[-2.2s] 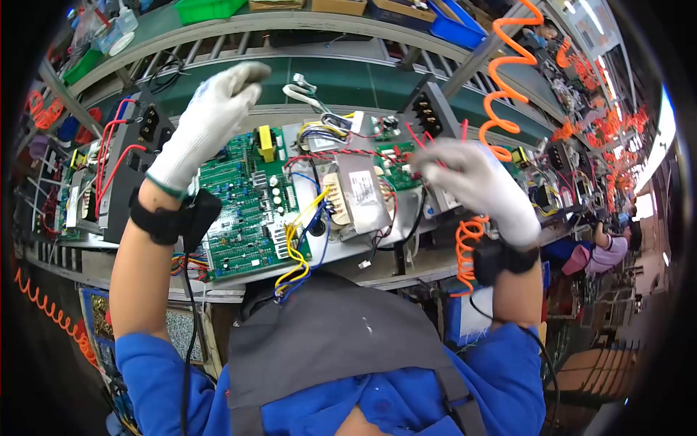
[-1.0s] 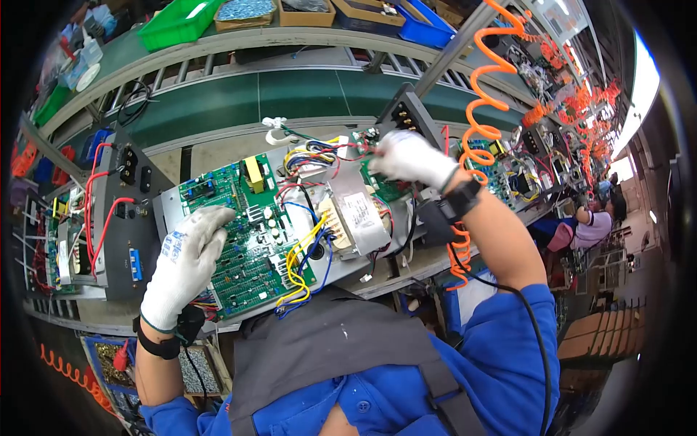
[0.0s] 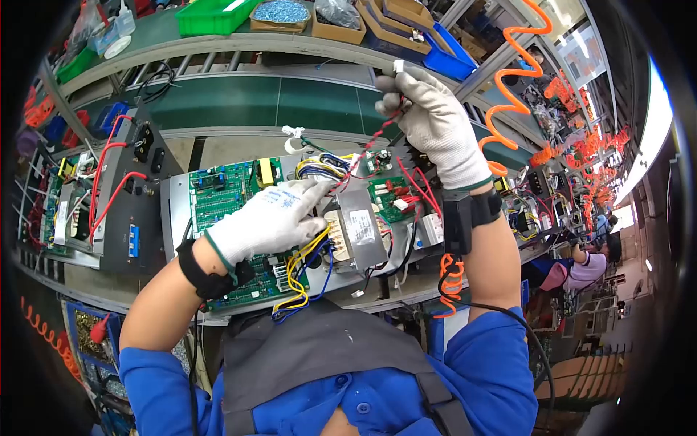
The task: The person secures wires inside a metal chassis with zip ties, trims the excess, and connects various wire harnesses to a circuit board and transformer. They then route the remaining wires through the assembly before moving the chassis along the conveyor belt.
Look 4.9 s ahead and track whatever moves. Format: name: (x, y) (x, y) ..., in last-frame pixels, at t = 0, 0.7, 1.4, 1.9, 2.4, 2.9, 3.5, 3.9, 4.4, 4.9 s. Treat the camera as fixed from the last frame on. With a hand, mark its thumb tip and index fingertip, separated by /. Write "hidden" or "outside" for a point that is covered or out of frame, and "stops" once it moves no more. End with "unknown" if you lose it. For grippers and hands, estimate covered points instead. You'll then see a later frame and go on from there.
red and black twisted wire: (363, 153) (346, 188) (347, 189) (344, 183) (364, 178) stops
green and black wire: (316, 146) (316, 146) (316, 146) (316, 146) (316, 147) (328, 118) (330, 117) (336, 120) (376, 153) (383, 146)
white sleeved cable: (293, 149) (293, 149) (293, 149) (293, 149) (301, 149) (310, 111) (318, 121) (294, 144) (330, 154) (293, 150)
left hand: (315, 220)/(324, 181) (218, 251)/(218, 220) (214, 247)/(217, 221) (214, 250)/(219, 226) (295, 137)/(293, 122) (321, 52)/(314, 54) (324, 69)/(324, 62) (330, 63)/(330, 64) (387, 100)/(391, 86) (402, 115)/(402, 80)
right hand: (404, 78)/(392, 77) (401, 160)/(397, 156) (393, 166)/(392, 155) (394, 160)/(389, 147) (353, 157)/(348, 145) (321, 202)/(304, 191) (343, 83)/(334, 86) (344, 108)/(343, 94) (374, 111)/(369, 124) (390, 125)/(388, 120)

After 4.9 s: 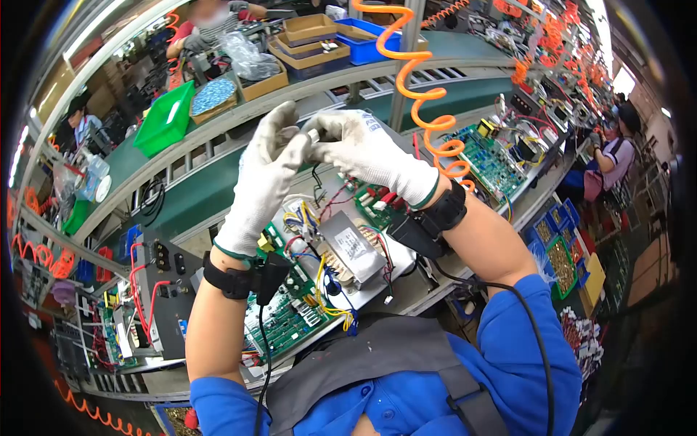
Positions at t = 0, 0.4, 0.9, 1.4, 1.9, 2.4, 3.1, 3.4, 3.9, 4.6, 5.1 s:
green and black wire: (316, 174) (339, 175) (342, 187) (341, 197) (344, 201) (343, 198) (341, 200) (334, 200) stops
white sleeved cable: (300, 197) (300, 197) (300, 197) (300, 197) (300, 197) (300, 197) (300, 197) (300, 197) (266, 199) (345, 180) (351, 183)
left hand: (310, 143)/(300, 112) (336, 170)/(335, 170) (330, 185)/(331, 184) (316, 205)/(317, 175) (218, 323)/(215, 302) (234, 331)/(232, 316) (231, 326)/(230, 311) (231, 237)/(224, 214) (249, 171)/(247, 145) (245, 309)/(234, 283) (249, 317)/(239, 288)
right hand: (308, 156)/(309, 150) (359, 169)/(360, 161) (361, 199)/(357, 188) (371, 197)/(374, 195) (363, 199)/(373, 196) (368, 200)/(375, 204) (363, 206)/(378, 203) (353, 182)/(354, 179) (250, 178)/(245, 175) (355, 152)/(355, 151) (359, 158)/(363, 156)

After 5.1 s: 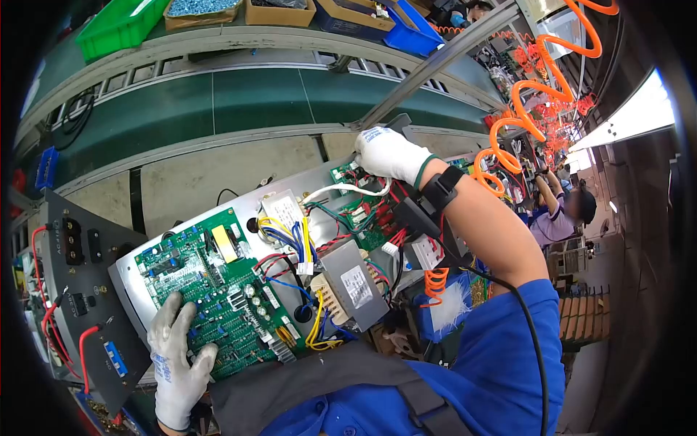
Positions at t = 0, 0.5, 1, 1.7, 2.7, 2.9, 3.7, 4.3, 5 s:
white sleeved cable: (344, 186) (336, 179) (347, 171) stops
black sleeved cable: (399, 270) (399, 270) (399, 270) (396, 276) (379, 233) (403, 266) (409, 274) (393, 259) (398, 261)
left hand: (206, 355)/(187, 311) (209, 353)/(193, 312) (338, 360)/(356, 337) (405, 321)/(411, 304) (366, 223)/(362, 214) (417, 209)/(413, 202) (382, 237)/(390, 218) (341, 289)/(343, 259) (177, 370)/(171, 351)
right hand: (365, 161)/(368, 159) (357, 153)/(359, 144) (404, 307)/(403, 302) (397, 306)/(390, 298) (418, 301)/(412, 295) (404, 312)/(403, 305) (404, 238)/(394, 229) (374, 207)/(372, 199) (365, 212)/(368, 204)

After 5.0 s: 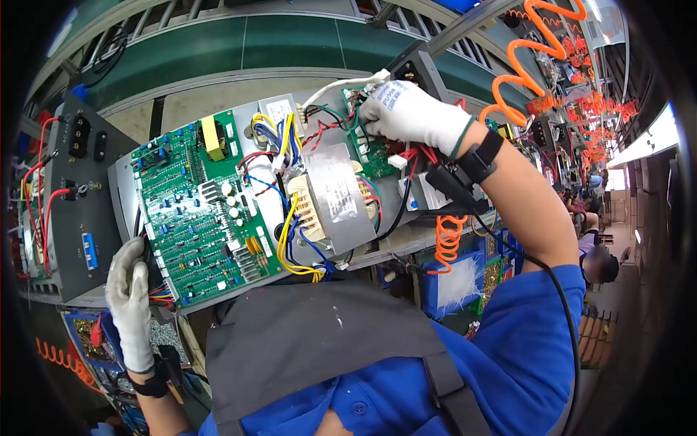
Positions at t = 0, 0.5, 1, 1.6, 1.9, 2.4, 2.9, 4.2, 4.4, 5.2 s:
red wires with white connector: (401, 159) (401, 159) (401, 159) (401, 159) (401, 159) (401, 159) (401, 159) (435, 136) (435, 135) (423, 129)
left hand: (137, 266)/(138, 246) (136, 261)/(140, 247) (136, 264)/(139, 249) (139, 263)/(138, 250) (139, 263)/(137, 250) (330, 148)/(335, 130) (380, 125)/(361, 122) (379, 135)/(370, 127) (380, 135)/(372, 126) (366, 128)/(365, 121)
right hand: (370, 131)/(374, 124) (376, 136)/(377, 129) (378, 135)/(378, 129) (373, 126)/(372, 124) (388, 121)/(377, 124) (390, 125)/(380, 122) (398, 122)/(384, 116) (454, 139)/(447, 125) (454, 139)/(447, 125) (439, 136)/(431, 123)

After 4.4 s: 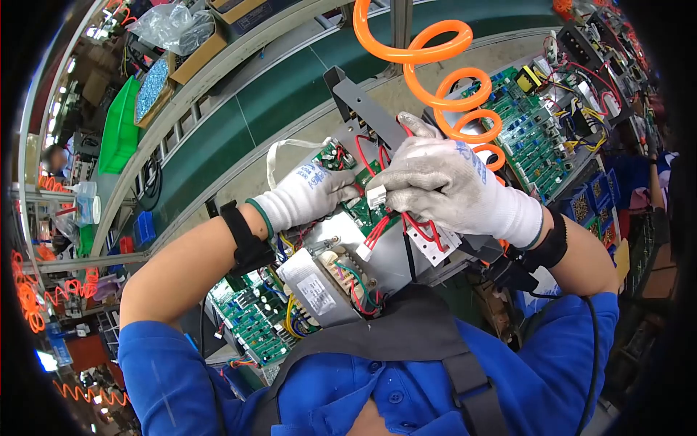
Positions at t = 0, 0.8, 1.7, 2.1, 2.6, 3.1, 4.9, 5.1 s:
black sleeved cable: (409, 253) (409, 249) (410, 256) (410, 254) (414, 253) (407, 270) hidden hidden
red wires with white connector: (378, 198) (359, 200) (367, 239) stops
yellow and blue wire harness: (294, 322) (294, 322) (294, 322) (294, 322) (294, 322) (294, 322) (259, 383) (251, 391)
left hand: (356, 194)/(351, 183) (332, 202)/(338, 185) (232, 371)/(225, 355) (237, 369)/(234, 355) (243, 366)/(236, 353) (250, 371)/(241, 355) (257, 402)/(255, 399) (232, 404)/(221, 393)
right hand: (392, 201)/(376, 188) (375, 206)/(358, 196) (347, 187)/(344, 185) (357, 185)/(350, 185) (347, 197)/(346, 182) (343, 205)/(335, 182) (260, 403)/(249, 389) (252, 414)/(253, 397)

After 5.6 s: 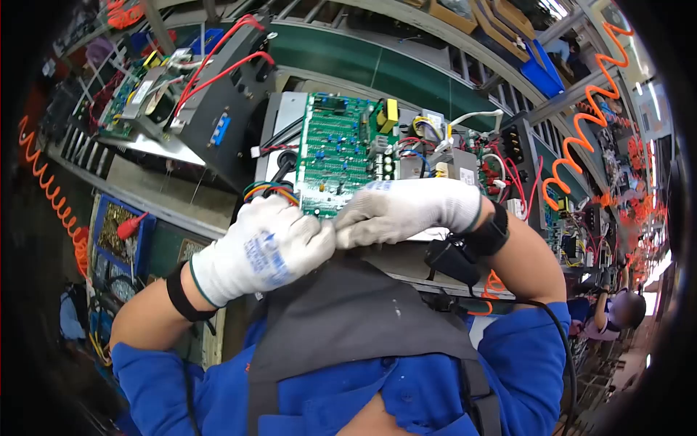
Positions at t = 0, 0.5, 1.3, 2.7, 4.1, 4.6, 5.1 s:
yellow and blue wire harness: (334, 227) (340, 236) (343, 226) (413, 205) (431, 202) stops
left hand: (317, 247)/(317, 235) (326, 246)/(330, 235) (338, 237)/(334, 221) (298, 202)/(307, 183) (286, 216)/(292, 203) (288, 210)/(293, 202) (287, 211)/(290, 204)
right hand: (349, 248)/(347, 245) (363, 242)/(366, 237) (367, 233)/(363, 223) (407, 204)/(416, 207) (407, 207)/(413, 212) stops

